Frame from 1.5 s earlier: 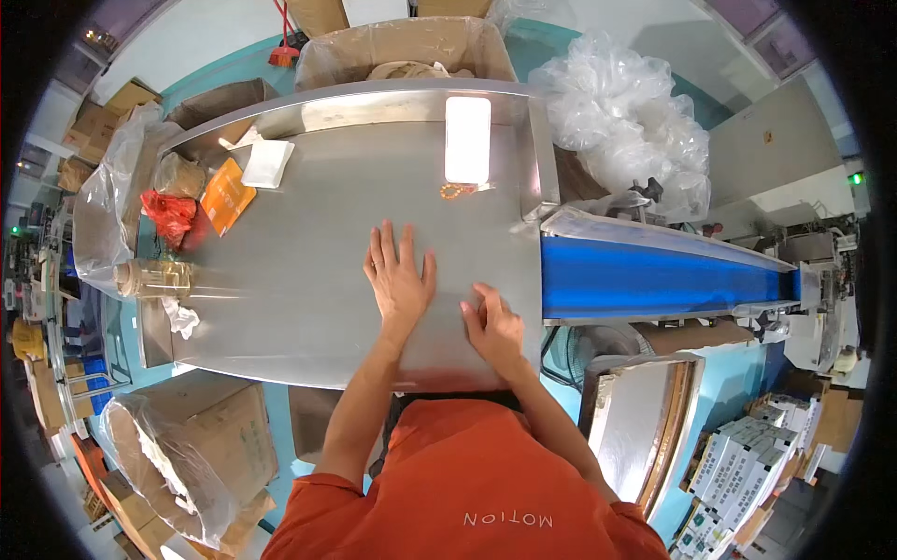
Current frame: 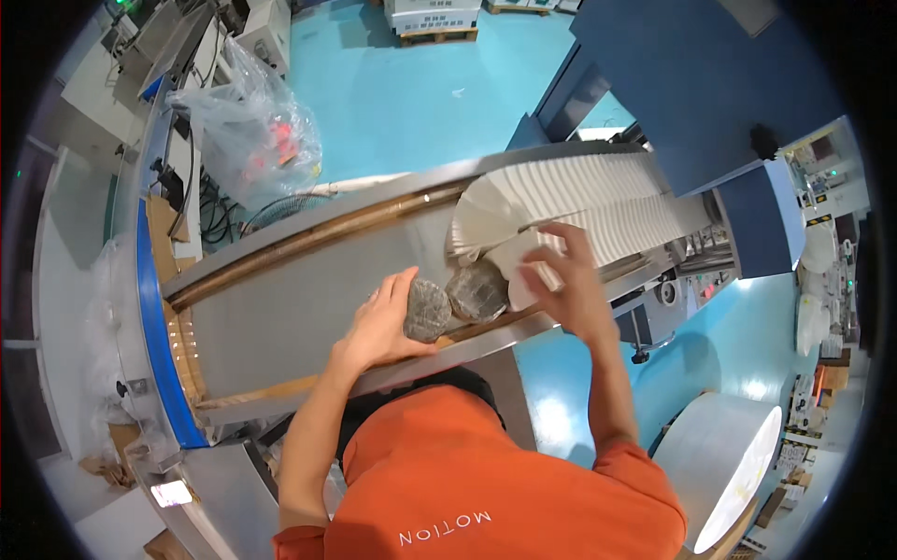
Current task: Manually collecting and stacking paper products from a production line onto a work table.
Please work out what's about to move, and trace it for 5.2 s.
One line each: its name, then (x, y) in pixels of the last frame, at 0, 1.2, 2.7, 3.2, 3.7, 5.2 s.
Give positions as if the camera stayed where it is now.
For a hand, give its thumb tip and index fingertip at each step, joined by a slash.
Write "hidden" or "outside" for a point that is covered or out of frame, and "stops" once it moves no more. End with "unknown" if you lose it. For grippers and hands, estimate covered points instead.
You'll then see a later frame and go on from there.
tape-wrapped cylindrical weight: (426, 309) (430, 214) stops
tape-wrapped cylindrical weight: (478, 291) (444, 298) (340, 258) hidden hidden (530, 257)
row of folded white napkins: (603, 238) (574, 245) (505, 246) (441, 236) (260, 523) (243, 545)
left hand: (433, 348)/(415, 267) (452, 327)/(420, 276) (426, 270)/(424, 264) (366, 303)/(341, 273) (298, 559)/(301, 559) (253, 489)/(253, 474)
right hand: (528, 274)/(531, 262) (486, 333)/(484, 309) (617, 225)/(612, 220) (541, 214)/(530, 172) (235, 492)/(202, 460) (546, 239)/(570, 205)

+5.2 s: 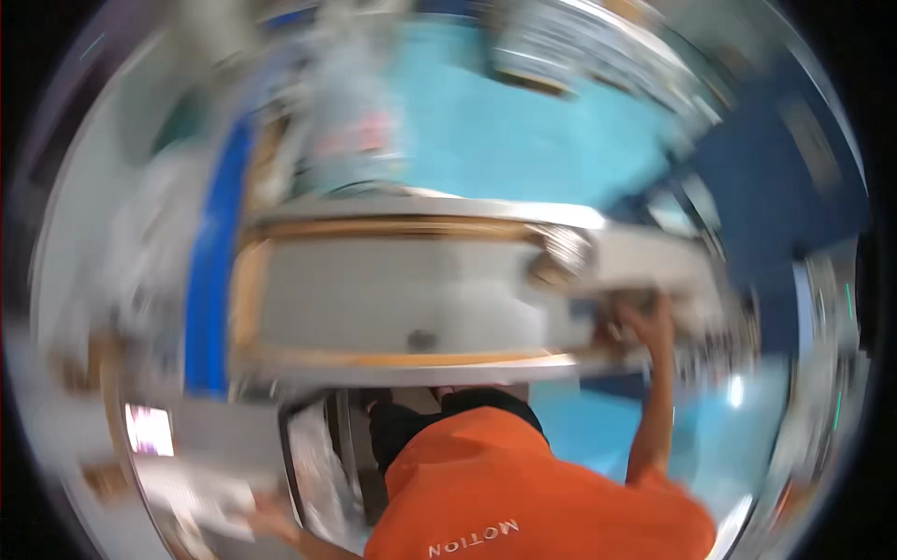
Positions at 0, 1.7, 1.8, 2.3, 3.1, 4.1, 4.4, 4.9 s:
row of folded white napkins: (199, 497) (209, 474) (207, 476) (246, 487) (241, 482) (237, 478) stops
left hand: (233, 445)/(241, 431) (150, 437)/(147, 450) (151, 441)/(148, 454) (246, 550)/outside (247, 541)/(244, 559) (243, 534)/(242, 553) (239, 530)/(236, 549) (235, 527)/(232, 546)
right hand: (625, 312)/(650, 292) (290, 489)/(259, 480) (285, 490)/(257, 479) (222, 414)/(228, 397) (230, 396)/(243, 399) (219, 369)/(229, 374) (214, 393)/(231, 393) (226, 374)/(237, 375)

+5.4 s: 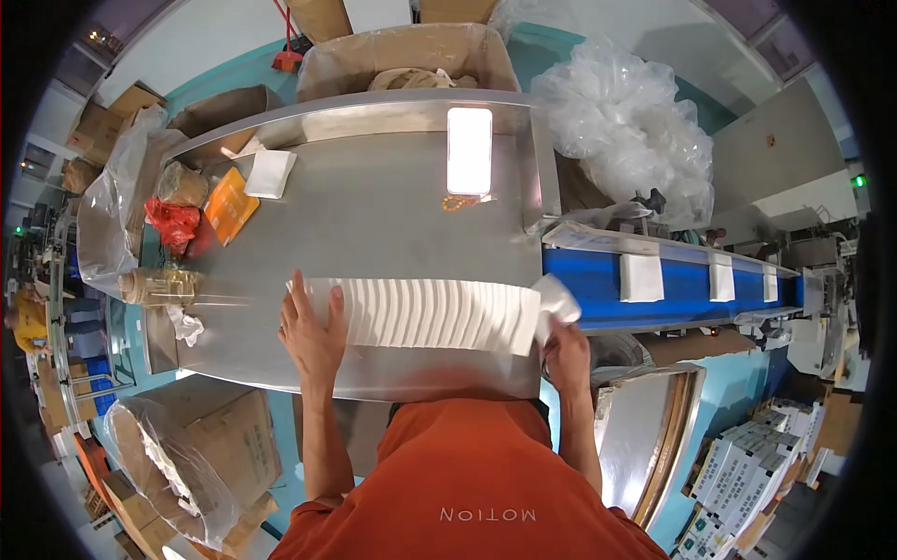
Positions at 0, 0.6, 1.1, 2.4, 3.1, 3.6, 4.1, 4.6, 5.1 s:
row of folded white napkins: (421, 314) (427, 311) (433, 310) (439, 306) stops
left hand: (336, 293)/(293, 273) (345, 291)/(301, 269) (358, 294)/(314, 268) (369, 293)/(324, 263) (371, 294)/(331, 261) (377, 295)/(339, 260) (392, 300)/(349, 264) (402, 304)/(356, 265) (409, 303)/(360, 263)
right hand: (550, 315)/(540, 315) (531, 305)/(528, 299) (547, 306)/(536, 303) (540, 322)/(527, 324) (521, 303)/(513, 306) (522, 302)/(519, 301) (519, 305)/(514, 302) (521, 301)/(518, 299) (556, 308)/(547, 308)

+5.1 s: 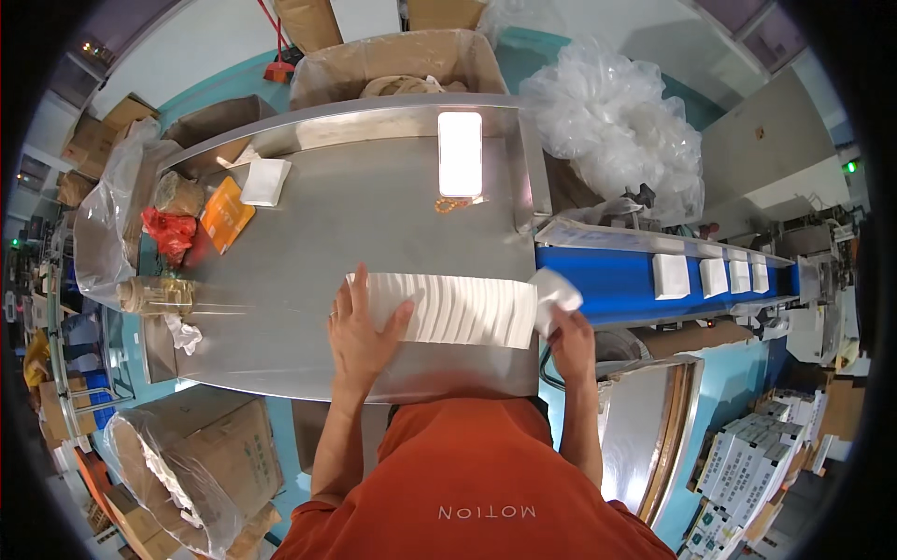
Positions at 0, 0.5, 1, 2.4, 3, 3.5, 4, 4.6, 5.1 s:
row of folded white napkins: (446, 308) (446, 307) (452, 308) (473, 314) stops
left hand: (408, 306)/(359, 267) (414, 304)/(361, 266) (428, 312)/(373, 268) (458, 326)/(419, 273) (471, 333)/(434, 276) (478, 336)/(442, 277) (476, 335)/(439, 277) (485, 339)/(454, 279) (490, 339)/(462, 278)
right hand: (554, 307)/(545, 308) (528, 316)/(517, 317) (527, 310)/(514, 310) (523, 307)/(522, 299) (519, 310)/(516, 299) (526, 311)/(528, 305) (543, 314)/(531, 312) (541, 314)/(530, 309) (532, 325)/(524, 324)

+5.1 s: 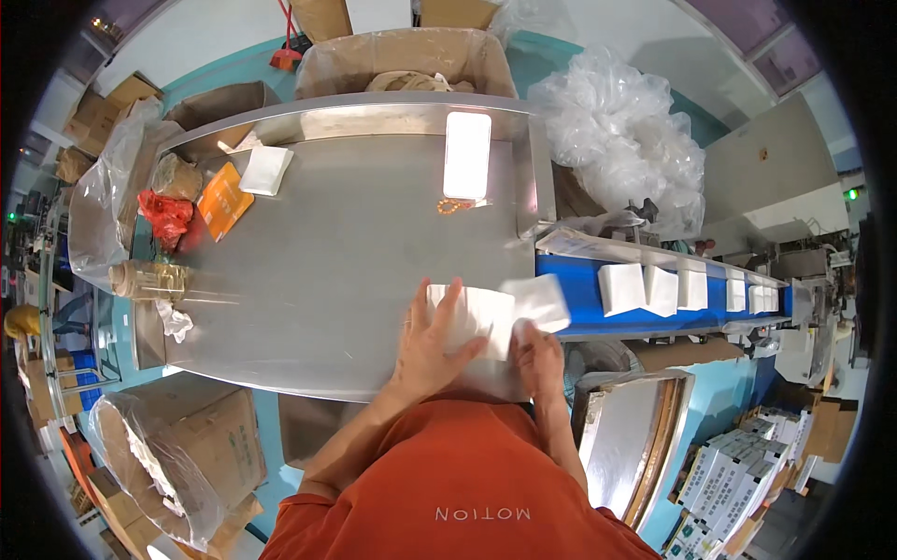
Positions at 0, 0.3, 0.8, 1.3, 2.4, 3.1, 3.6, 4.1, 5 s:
row of folded white napkins: (471, 321) (478, 323) (478, 314) (474, 317) (484, 318) (486, 326) (491, 324) (498, 323) hidden
left hand: (484, 344)/(459, 282) (487, 347)/(464, 287) (473, 332)/(430, 282) (480, 343)/(425, 273) (495, 345)/(449, 287) (495, 337)/(458, 290) (491, 335)/(474, 301) (499, 358)/(484, 311) (494, 417)/(500, 389)
right hand: (527, 332)/(518, 330) (507, 320)/(499, 318) (502, 315)/(496, 321) (495, 313)/(483, 313) (506, 320)/(495, 321) (508, 334)/(495, 333) (506, 319)/(493, 313) (509, 322)/(496, 332) (510, 390)/(501, 384)

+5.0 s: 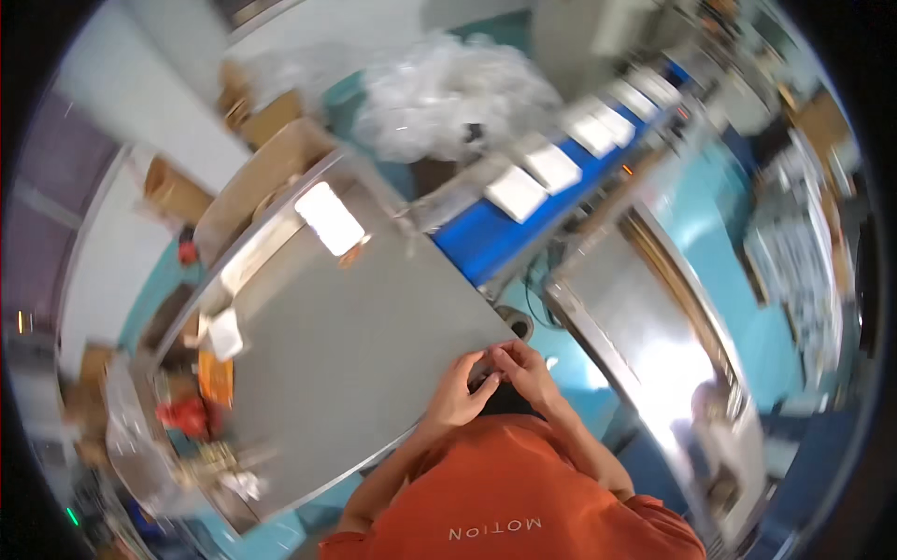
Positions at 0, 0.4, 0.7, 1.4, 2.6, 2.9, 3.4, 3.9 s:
tape-wrapped cylindrical weight: (711, 403) (711, 403) (711, 403) (711, 382) (698, 431) (698, 431) hidden hidden
row of folded white napkins: (743, 455) (743, 455) (743, 455) (730, 431) (710, 356) (536, 337) (374, 358) (384, 356)
left hand: (505, 373)/(494, 348) (561, 421)/(553, 417) (627, 453)/(625, 446) (708, 369)/(703, 351) (673, 320)/(657, 295) (434, 334)/(424, 323) (297, 404)/(291, 415) (307, 398)/(284, 408)
right hand: (503, 343)/(496, 345) (587, 424)/(579, 422) (683, 473)/(677, 467) (747, 464)/(747, 463) (732, 394)/(732, 384) (612, 352)/(622, 320) (450, 283)/(451, 284) (470, 280)/(472, 281)

